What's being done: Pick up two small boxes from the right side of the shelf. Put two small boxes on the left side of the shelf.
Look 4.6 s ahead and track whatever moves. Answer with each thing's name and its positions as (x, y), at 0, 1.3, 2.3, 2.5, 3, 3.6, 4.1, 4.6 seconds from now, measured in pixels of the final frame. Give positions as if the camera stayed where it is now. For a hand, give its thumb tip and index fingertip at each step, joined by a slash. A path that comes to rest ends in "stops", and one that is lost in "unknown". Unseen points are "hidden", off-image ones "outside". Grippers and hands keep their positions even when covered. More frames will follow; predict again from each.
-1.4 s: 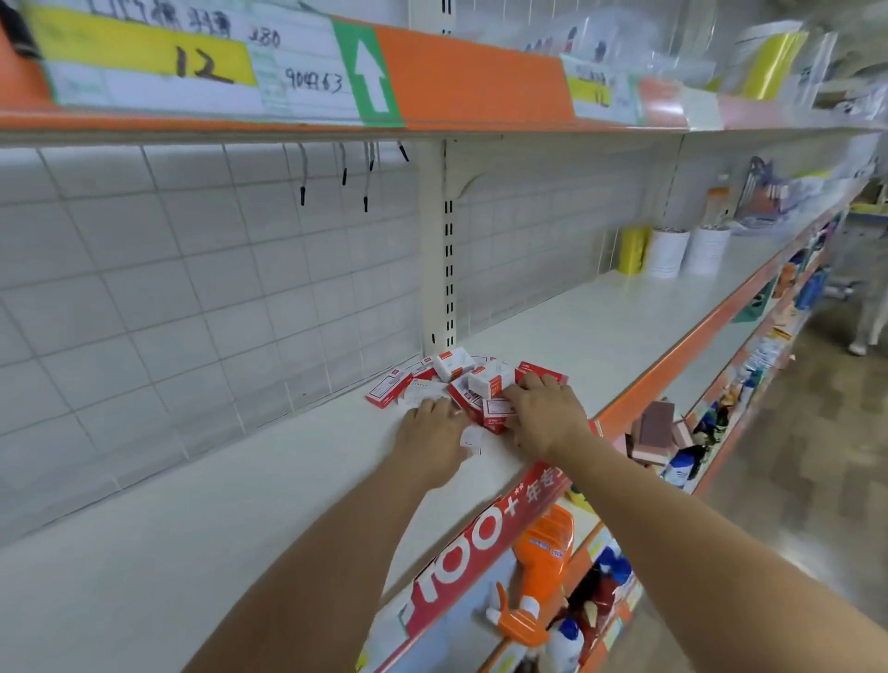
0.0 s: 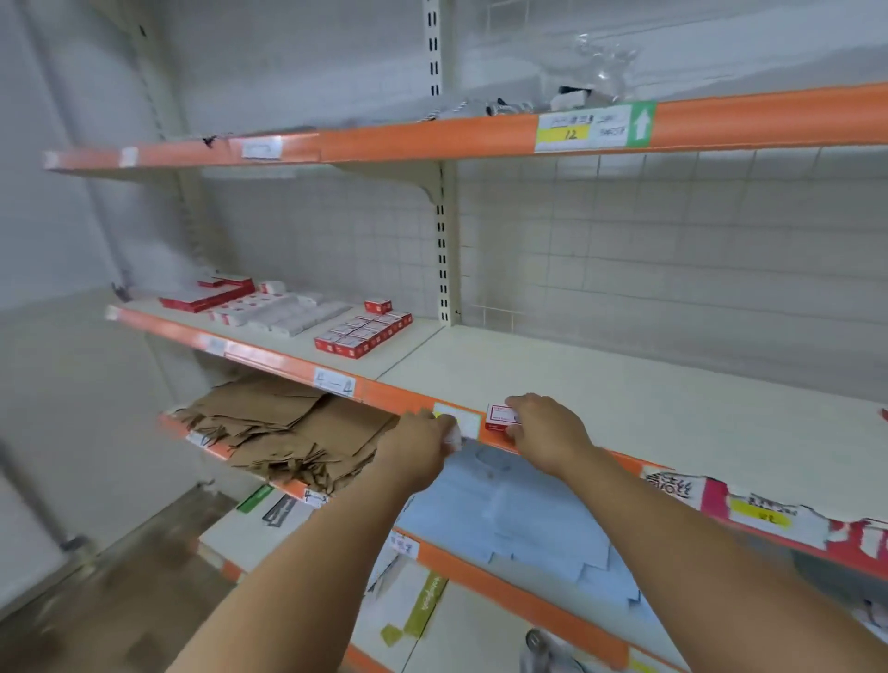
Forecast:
white staples box: (452, 436) (262, 359) (223, 319) (252, 314) (287, 317) (280, 317) stops
flat red and white box: (502, 416) (306, 339) (258, 308) (283, 305) (308, 307) (288, 298) (236, 295) (224, 287)
left hand: (442, 440)/(448, 417) (253, 355)/(261, 340) (218, 317)/(226, 303) (245, 312)/(253, 300) (280, 313)/(293, 304) (256, 298)/(267, 294) (213, 288)/(222, 287) (203, 279)/(215, 275)
right hand: (508, 427)/(505, 409) (301, 339)/(306, 325) (255, 307)/(263, 301) (282, 304)/(288, 302) (306, 308)/(313, 302) (285, 299)/(295, 285) (230, 295)/(238, 284) (215, 287)/(227, 279)

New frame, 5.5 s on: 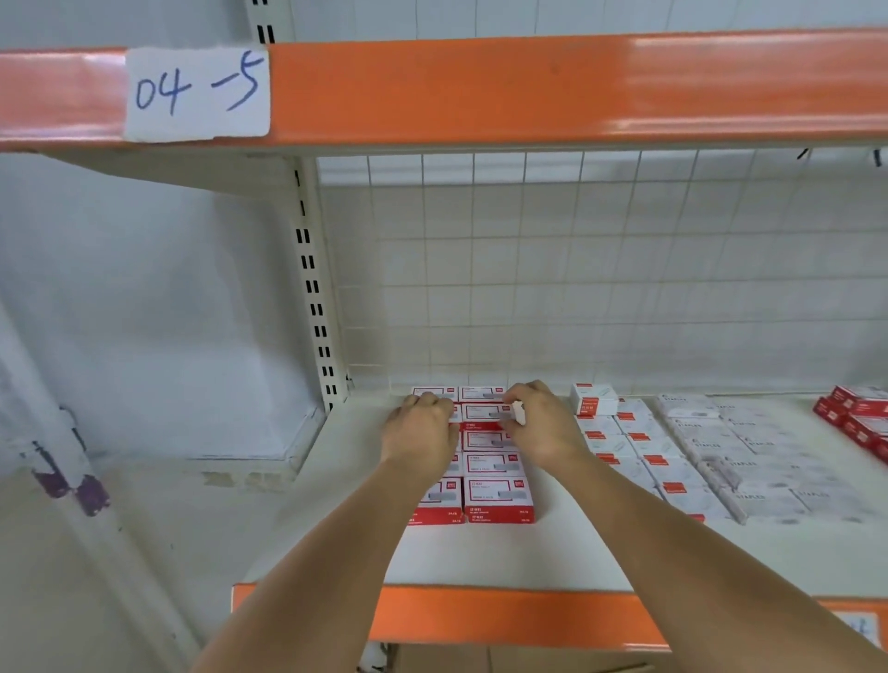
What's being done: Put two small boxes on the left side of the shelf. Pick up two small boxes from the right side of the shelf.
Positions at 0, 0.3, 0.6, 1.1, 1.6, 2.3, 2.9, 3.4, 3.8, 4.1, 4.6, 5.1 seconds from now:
white staples box: (751, 473) (751, 473) (756, 470) (767, 463) (764, 406) (726, 406) (732, 407) (732, 407) hidden hidden hidden hidden
left hand: (455, 412)/(452, 396) (522, 417)/(516, 398) (631, 431)/(617, 408) (739, 446)/(718, 422) (699, 418)/(699, 383) (704, 407)/(690, 390) (875, 426)/(844, 404) outside outside outside outside outside
right hand: (500, 412)/(502, 392) (619, 417)/(609, 406) (760, 450)/(729, 427) (788, 483)/(750, 442) (802, 413)/(768, 381) (755, 411)/(728, 384) outside outside outside outside outside outside

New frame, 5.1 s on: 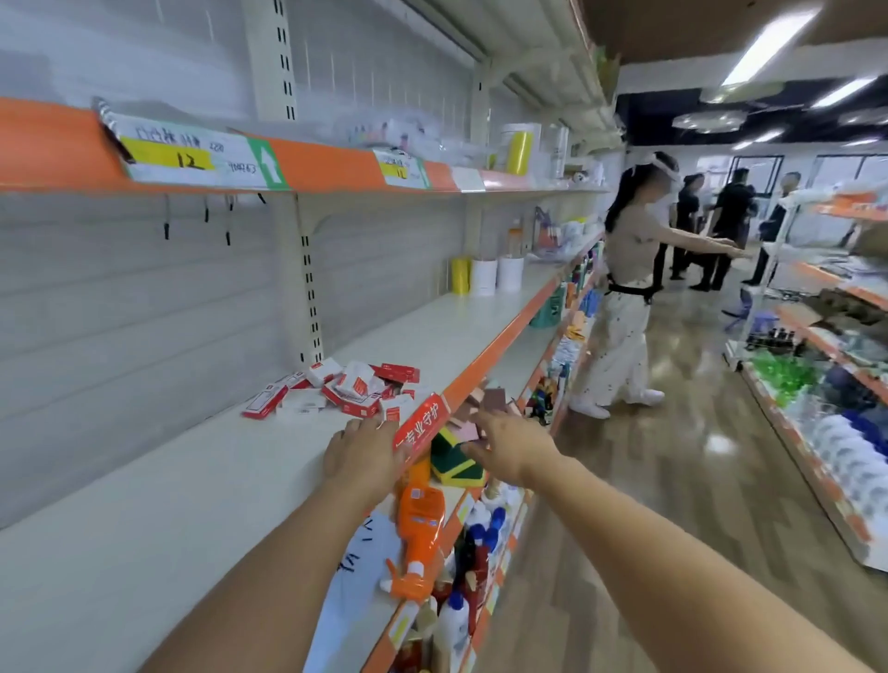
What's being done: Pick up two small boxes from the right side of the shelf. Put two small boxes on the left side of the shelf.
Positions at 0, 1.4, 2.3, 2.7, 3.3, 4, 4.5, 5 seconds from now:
small white box with orange patch: hidden (417, 383) outside hidden hidden hidden hidden hidden
small white box with orange patch: hidden (428, 368) outside hidden hidden hidden hidden hidden
left hand: (410, 440)/(394, 415) (399, 406)/(380, 386) outside unknown
right hand: (460, 441)/(467, 414) (404, 387)/(397, 367) outside unknown

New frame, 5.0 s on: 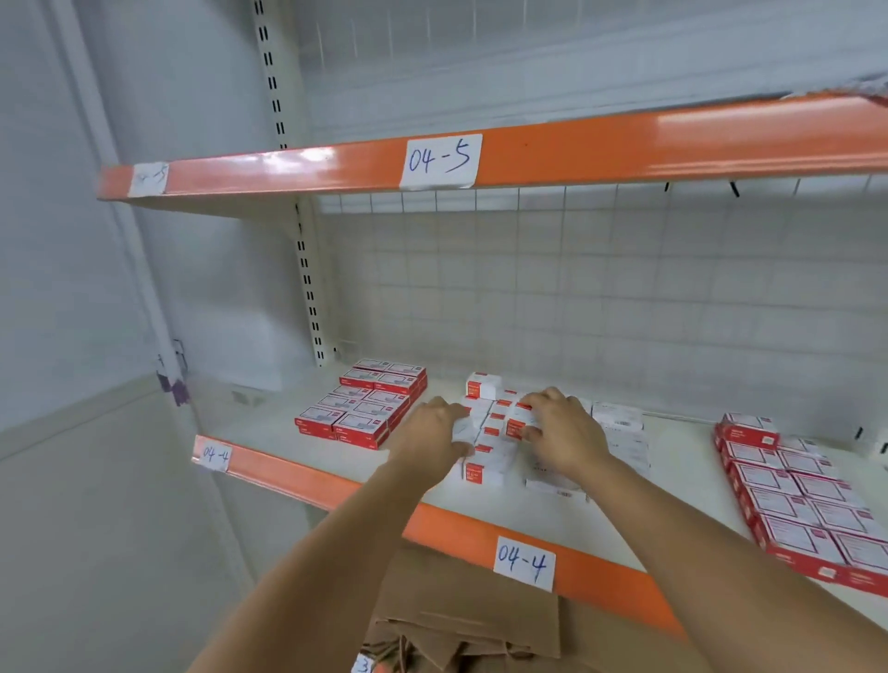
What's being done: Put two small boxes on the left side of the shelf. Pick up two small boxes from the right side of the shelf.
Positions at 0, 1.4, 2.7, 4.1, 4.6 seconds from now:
small white box with orange patch: (465, 430) (465, 374) (473, 406) hidden hidden
small white box with orange patch: (520, 420) (485, 373) (515, 400) hidden hidden
left hand: (471, 443)/(463, 407) (487, 396)/(494, 370) outside unknown
right hand: (522, 422)/(520, 394) (517, 389)/(516, 375) outside unknown

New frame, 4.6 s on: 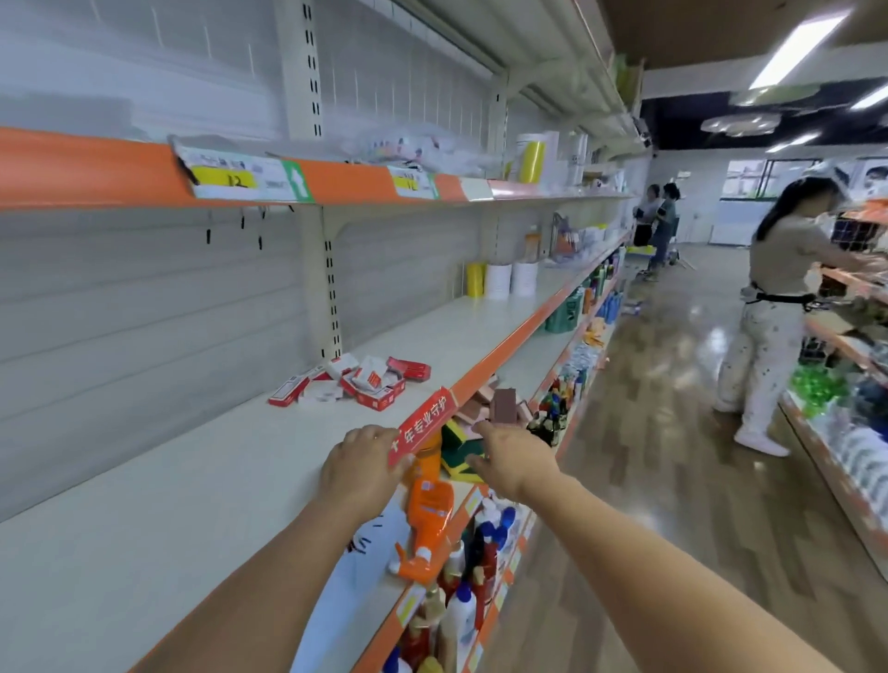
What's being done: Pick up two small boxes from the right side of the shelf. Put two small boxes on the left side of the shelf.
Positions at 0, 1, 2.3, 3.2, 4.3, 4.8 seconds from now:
flat red and white box: hidden (391, 364) (296, 436) hidden hidden hidden
left hand: (414, 449)/(397, 424) (387, 369)/(370, 346) (259, 478)/(230, 451) unknown
right hand: (468, 450)/(476, 430) (387, 357)/(383, 349) (302, 445)/(273, 425) unknown

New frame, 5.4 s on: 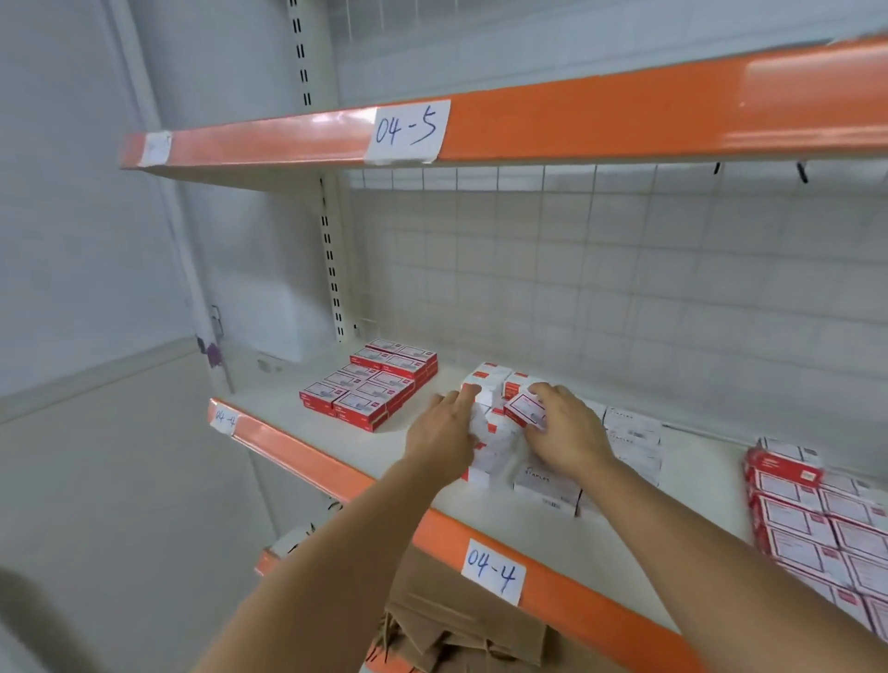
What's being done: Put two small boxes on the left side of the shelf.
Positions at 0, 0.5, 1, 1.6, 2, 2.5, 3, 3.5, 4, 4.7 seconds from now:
small white box with orange patch: (490, 425) (501, 411) (479, 414) (479, 414) (479, 414) (479, 414) (473, 410) (510, 404) (503, 396) (496, 402)
flat red and white box: (527, 409) (541, 402) (470, 369) (346, 361) (347, 367) stops
left hand: (464, 430)/(473, 381) (490, 422)/(510, 383) (435, 378)/(441, 354) (339, 364)/(353, 341) (337, 366)/(347, 349) (353, 361)/(363, 343) (428, 390)/(448, 370) (475, 400)/(489, 373) (473, 399)/(490, 375) (648, 542)/(677, 513)
right hand: (531, 423)/(528, 390) (543, 414)/(552, 380) (478, 379)/(484, 342) (347, 371)/(361, 343) (359, 368)/(367, 360) (381, 364)/(390, 357) (481, 427)/(490, 383) (521, 414)/(525, 386) (514, 403)/(524, 377) (739, 602)/(817, 593)

